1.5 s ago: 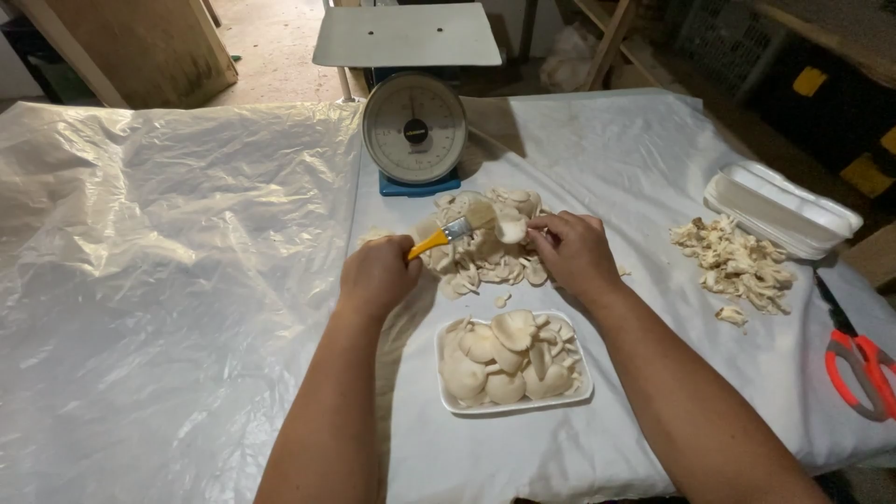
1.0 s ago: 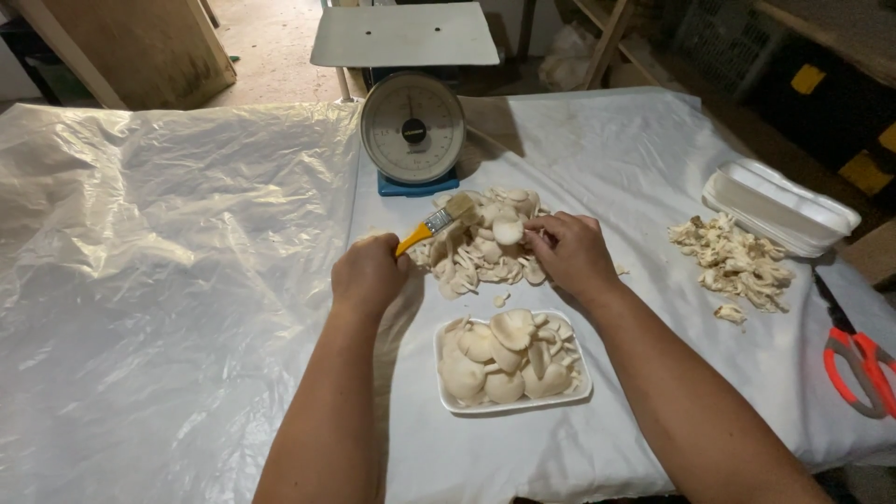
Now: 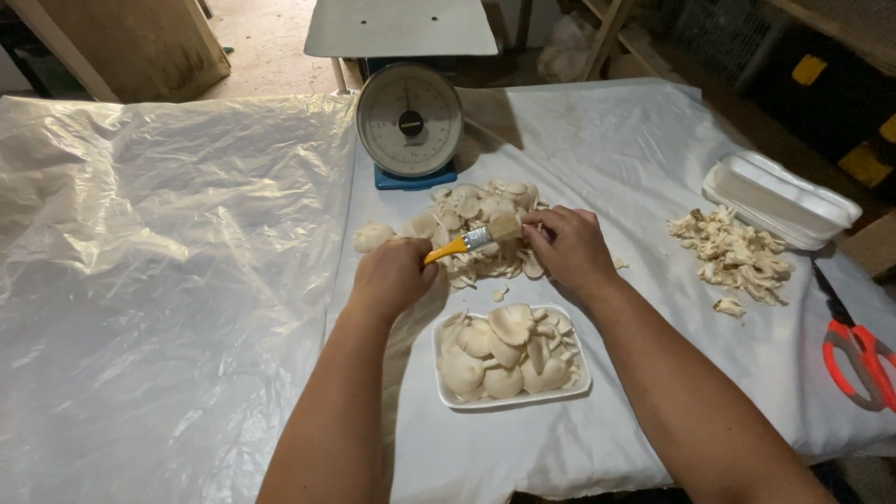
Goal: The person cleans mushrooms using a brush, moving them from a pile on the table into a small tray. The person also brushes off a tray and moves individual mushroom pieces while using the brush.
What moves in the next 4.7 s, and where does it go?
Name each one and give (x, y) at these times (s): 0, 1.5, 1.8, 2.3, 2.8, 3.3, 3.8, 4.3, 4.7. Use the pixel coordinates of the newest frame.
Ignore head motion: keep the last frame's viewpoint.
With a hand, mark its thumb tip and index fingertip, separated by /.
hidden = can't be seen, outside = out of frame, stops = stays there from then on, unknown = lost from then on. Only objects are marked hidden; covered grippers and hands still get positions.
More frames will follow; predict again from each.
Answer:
yellow-handled brush: (463, 242) (432, 230) (430, 222) (428, 218) (432, 222) (430, 221) (433, 225) (405, 233) (400, 279)
small oyster mushroom: (512, 225) (551, 320) (554, 315) (550, 285) (543, 290) (546, 313) (548, 326) (537, 312) (532, 314)
left hand: (435, 265)/(428, 270) (411, 257)/(402, 264) (409, 252)/(401, 260) (407, 250)/(403, 256) (410, 253)/(407, 258) (411, 253)/(407, 259) (410, 253)/(408, 260) (408, 274)/(409, 273) (398, 323)/(400, 324)
right hand: (524, 231)/(523, 221) (571, 350)/(564, 339) (569, 348)/(562, 341) (577, 319)/(570, 294) (560, 305)/(544, 301) (557, 330)/(546, 316) (568, 341)/(548, 325) (581, 338)/(569, 305) (550, 329)/(539, 314)

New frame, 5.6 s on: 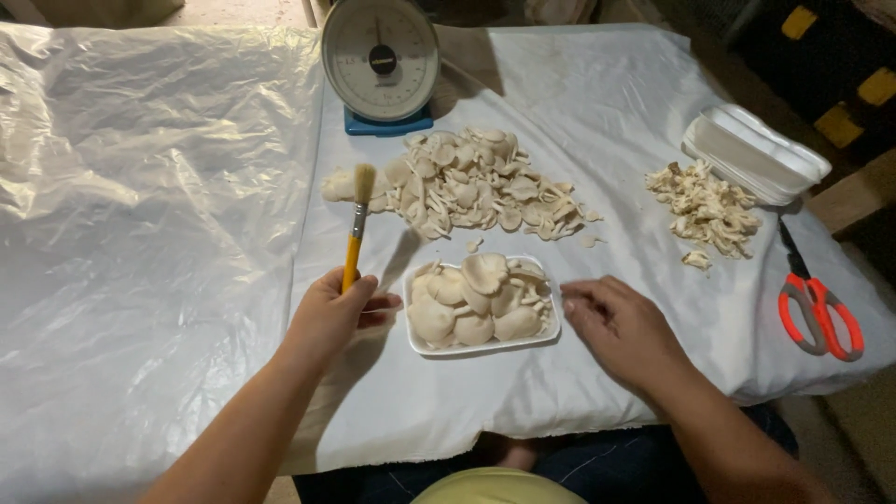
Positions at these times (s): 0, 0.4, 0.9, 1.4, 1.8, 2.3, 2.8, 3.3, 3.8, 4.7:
yellow-handled brush: (356, 238) (355, 252) (334, 250) (280, 219) (319, 217) (381, 250) (418, 282) (429, 299) (433, 302) (434, 306)
white foam tray of mushrooms: (482, 305) (465, 305) (446, 285) (430, 241) (408, 140) outside outside outside outside outside
small oyster mushroom: (525, 269) (524, 268) (512, 256) (502, 205) (482, 107) outside hidden hidden hidden hidden
left hand: (373, 281)/(376, 289) (380, 291)/(384, 300) (364, 291)/(358, 300) (330, 261)/(320, 272) (352, 257)/(347, 268) (366, 290)/(358, 309) (380, 317)/(377, 323) (389, 326)/(382, 336) (393, 331)/(386, 343) (392, 333)/(386, 344)
right hand: (572, 303)/(563, 289) (552, 321)/(544, 310) (533, 303)/(530, 296) (532, 258)/(520, 243) (514, 174)/(502, 161) (485, 36)/(464, 33) outside outside outside outside

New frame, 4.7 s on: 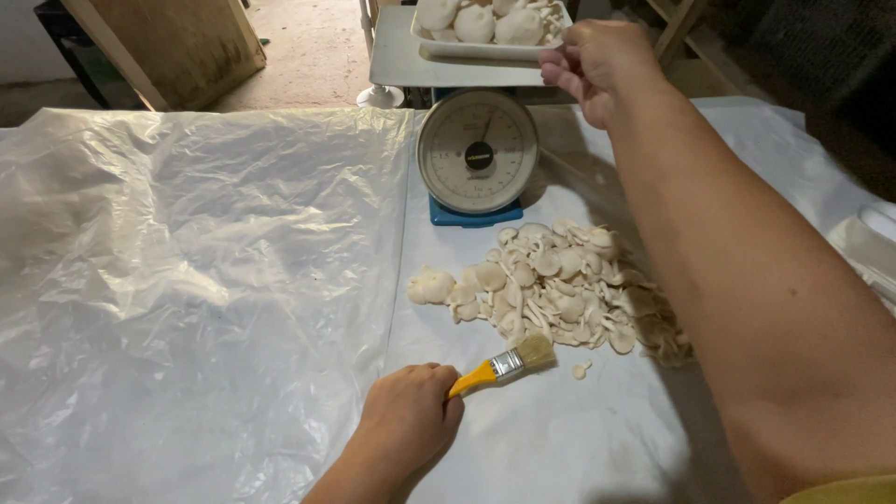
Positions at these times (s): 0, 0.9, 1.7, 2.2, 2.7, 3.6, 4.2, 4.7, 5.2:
yellow-handled brush: (491, 370) (492, 370) (493, 373) (493, 375) (493, 375) (481, 309) (467, 312) (474, 318) (464, 308)
small oyster mushroom: hidden hidden hidden hidden hidden (585, 231) (541, 281) (533, 286) (533, 273)
left hand: (449, 396)/(441, 406) (450, 398)/(443, 409) (450, 399)/(445, 404) (450, 401)/(446, 407) (449, 400)/(443, 407) (449, 340)/(444, 357) (441, 340)/(429, 352) (444, 345)/(434, 356) (429, 345)/(416, 355)
right hand: (566, 40)/(557, 37) (492, 253)/(486, 246) (487, 271)/(478, 265) (447, 259)/(437, 251) (474, 285)/(480, 272) (570, 239)/(576, 226) (558, 283)/(543, 257) (548, 287)/(531, 276) (558, 278)/(553, 275)

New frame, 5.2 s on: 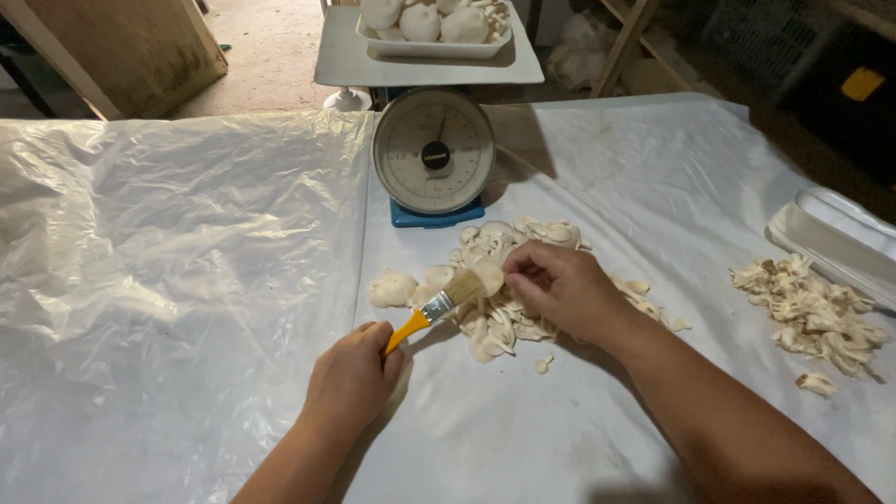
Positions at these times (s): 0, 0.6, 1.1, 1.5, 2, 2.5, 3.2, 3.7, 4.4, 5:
right hand: (511, 281)/(506, 278) (516, 279)/(506, 277) (512, 292)/(500, 289) (510, 297)/(499, 291) (526, 275)/(514, 269) (511, 283)/(502, 279) (505, 287)/(499, 281) (501, 297)/(494, 284) (502, 292)/(499, 283) (502, 302)/(494, 288)

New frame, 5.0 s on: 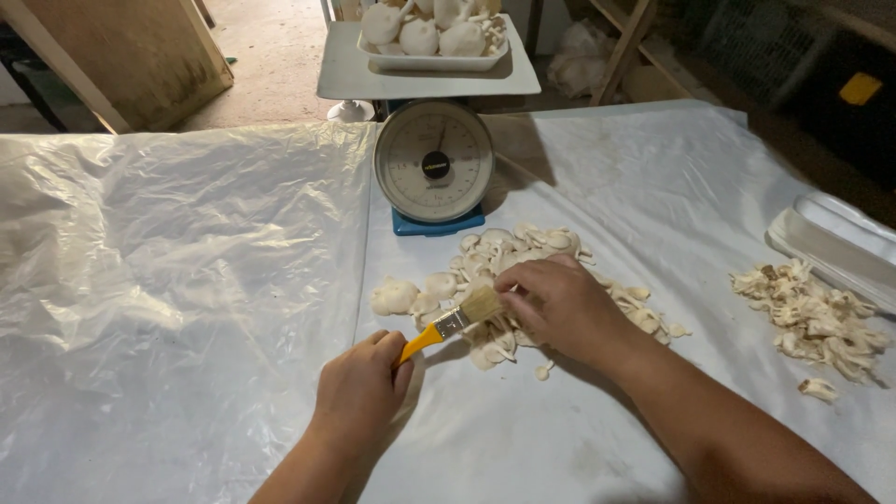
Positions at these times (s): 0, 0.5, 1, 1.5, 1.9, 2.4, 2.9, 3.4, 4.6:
yellow-handled brush: (437, 330) (439, 334) (428, 323) (421, 319) (434, 327) (435, 329) (434, 328) (427, 322) (435, 329)
left hand: (406, 362)/(395, 375) (406, 364)/(398, 374) (397, 360)/(384, 371) (391, 357)/(377, 369) (402, 360)/(388, 373) stops
right hand: (504, 306)/(496, 293) (506, 303)/(497, 292) (517, 287)/(511, 279) (513, 288)/(508, 285) (503, 307)/(492, 293) (501, 309)/(494, 298) (504, 310)/(494, 295) (509, 299)/(501, 289) (514, 292)/(508, 282)

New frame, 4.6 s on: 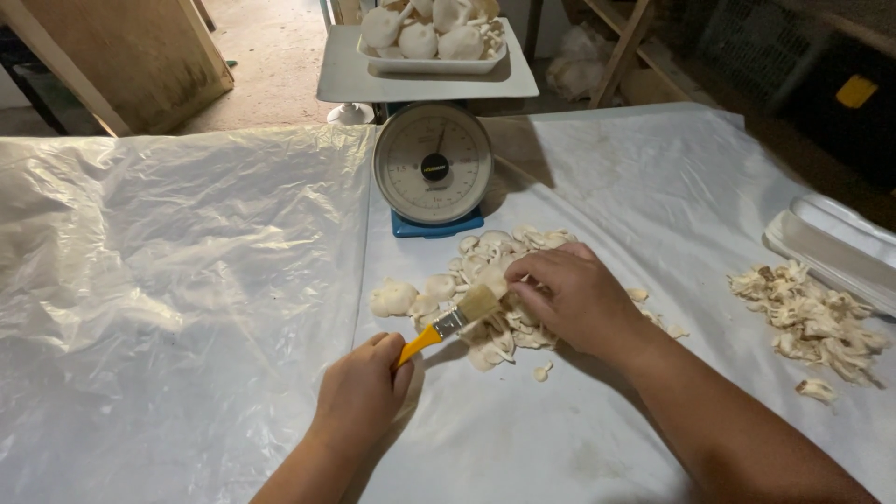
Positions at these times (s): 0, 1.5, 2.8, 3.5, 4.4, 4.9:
yellow-handled brush: (435, 330) (435, 331) (458, 351) stops
white foam tray of mushrooms: (433, 38) (433, 38) (433, 38) (433, 38) (433, 36) (466, 37)
small oyster mushroom: (491, 284) (490, 288) (457, 6) (450, 7) (453, 6) (487, 6)
left hand: (403, 361)/(389, 376) (405, 361)/(393, 374) (421, 377)/(410, 384) stops
right hand: (514, 294)/(508, 284) (509, 300)/(504, 288) outside/(481, 4) (481, 15)/(480, 16) (485, 43)/(508, 63) (532, 41)/(528, 53)

